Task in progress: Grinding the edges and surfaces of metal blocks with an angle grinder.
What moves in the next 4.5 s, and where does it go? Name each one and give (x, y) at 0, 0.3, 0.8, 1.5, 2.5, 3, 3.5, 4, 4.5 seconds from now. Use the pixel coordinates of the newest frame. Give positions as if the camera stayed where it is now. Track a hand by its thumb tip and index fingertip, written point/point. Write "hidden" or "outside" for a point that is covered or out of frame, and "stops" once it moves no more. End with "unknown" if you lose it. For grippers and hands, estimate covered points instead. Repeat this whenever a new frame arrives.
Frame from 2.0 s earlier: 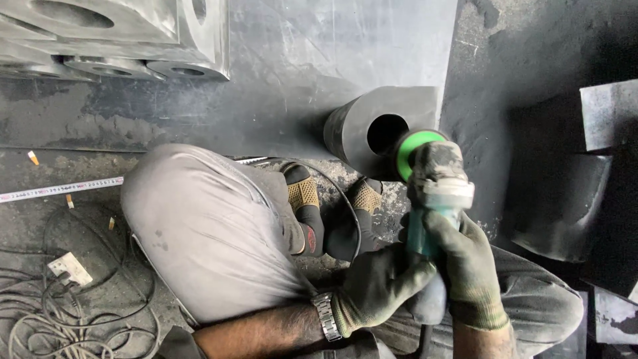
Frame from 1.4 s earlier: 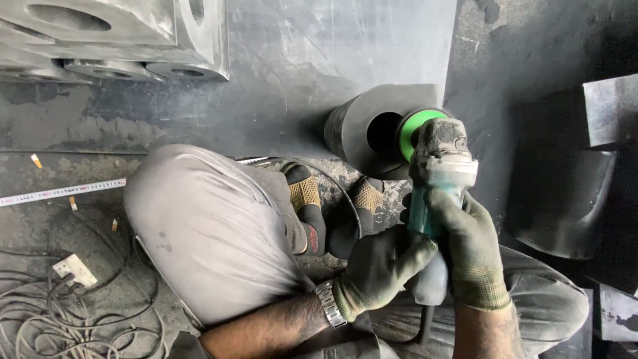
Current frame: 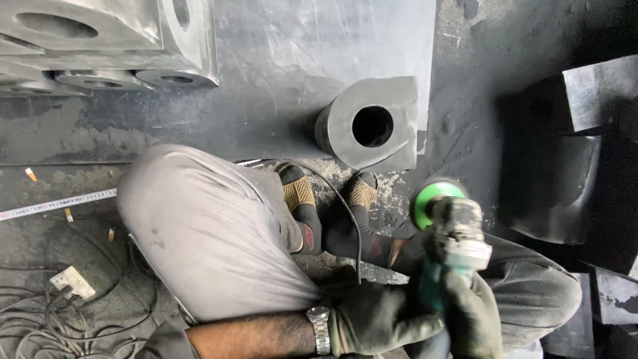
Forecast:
teal angle grinder with green disc: (456, 264) (454, 251) (431, 218) (430, 221) (420, 218) (380, 177) (479, 251) (476, 271) (457, 277)
dark D-shaped block with round bore: (368, 124) (368, 124) (368, 124) (368, 124) (368, 124) (368, 124) (368, 124) (370, 118) (393, 132)
left hand: (434, 327)/(420, 307) (443, 330)/(420, 308) (435, 289)/(424, 277) (433, 288)/(427, 275) (421, 286)/(417, 274) (393, 249)/(393, 244) (447, 316)/(411, 298) (359, 98)/(357, 63) (405, 113)/(446, 107)
right hand: (454, 279)/(439, 267) (461, 265)/(448, 248) (434, 226)/(423, 215) (433, 232)/(424, 220) (419, 231)/(411, 217) (376, 193)/(372, 181) (472, 318)/(456, 299) (473, 284)/(455, 269) (453, 295)/(435, 272)

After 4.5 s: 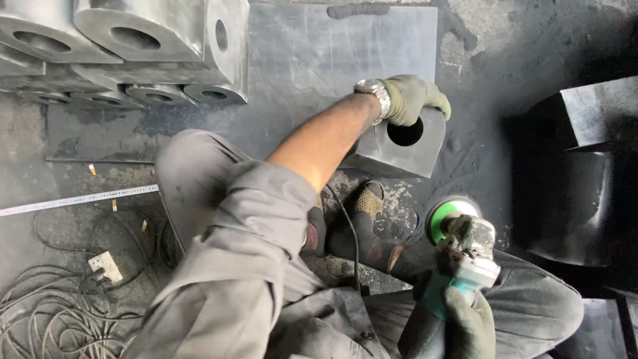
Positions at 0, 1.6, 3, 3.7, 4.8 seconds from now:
teal angle grinder with green disc: (461, 277) (416, 197) (527, 275) (495, 284) (451, 210)
dark D-shaped block with round bore: (399, 138) (404, 138) (404, 138) (395, 147) (392, 159)
left hand: (409, 120)/(448, 115) (414, 273)/(415, 275) (449, 195)/(423, 151) (375, 190)/(398, 161) (439, 267)/(438, 267)
right hand: (454, 293)/(440, 273) (419, 215)/(412, 208) (513, 288)/(504, 270) (480, 302)/(479, 282) (434, 238)/(449, 218)

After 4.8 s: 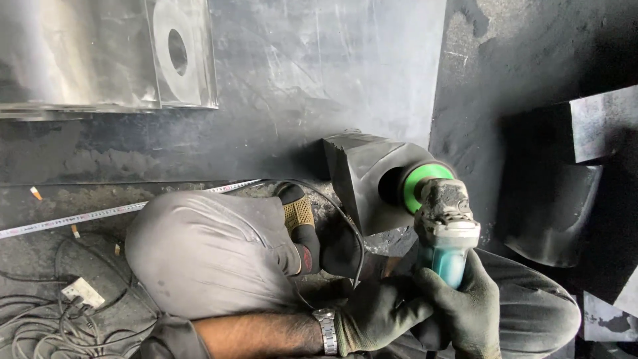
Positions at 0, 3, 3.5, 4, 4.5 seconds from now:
teal angle grinder with green disc: (445, 242) (410, 240) (402, 238) (422, 231) (423, 240)
right hand: (425, 273)/(440, 245) (401, 269)/(416, 230) (397, 272)/(410, 231) (410, 272)/(427, 234) (413, 270)/(429, 239)

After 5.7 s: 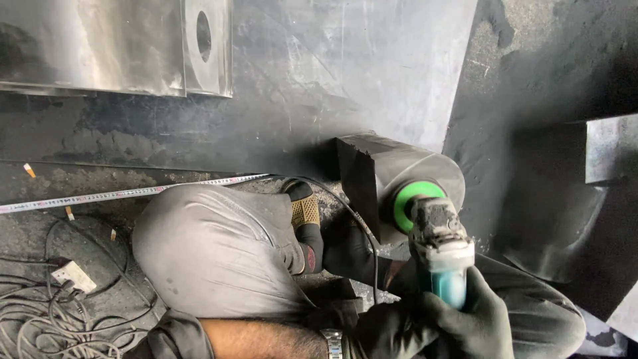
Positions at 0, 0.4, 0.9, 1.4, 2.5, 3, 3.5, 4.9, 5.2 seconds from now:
teal angle grinder with green disc: (444, 261) (452, 264) (475, 251) (450, 255) (470, 280) (425, 292) (463, 258) (471, 252) (465, 243)
left hand: (421, 312)/(416, 304) (426, 355)/(424, 344) (438, 306)/(449, 308) (437, 313)/(441, 305) (442, 349)/(436, 342) (427, 357)/(431, 341) (447, 319)/(444, 304) (443, 316)/(450, 311) (440, 311)/(451, 304)
right hand: (425, 296)/(444, 257) (433, 297)/(453, 258) (452, 281)/(471, 249) (436, 290)/(455, 253) (442, 314)/(460, 282) (415, 323)/(432, 276) (437, 287)/(452, 254) (451, 285)/(463, 254) (447, 281)/(460, 247)

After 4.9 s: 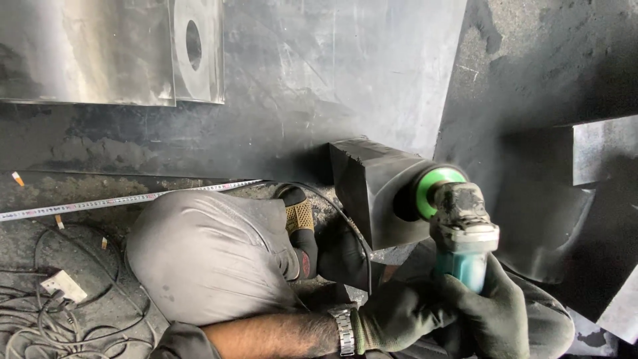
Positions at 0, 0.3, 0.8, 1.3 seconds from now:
teal angle grinder with green disc: (464, 247) (458, 239) (461, 242) (477, 266)
left hand: (437, 311)/(444, 307) (435, 306)/(444, 299) (429, 309)/(429, 300) (453, 316)/(461, 287)
right hand: (444, 281)/(456, 250) (441, 276)/(452, 243) (442, 274)/(453, 241) (454, 293)/(472, 266)

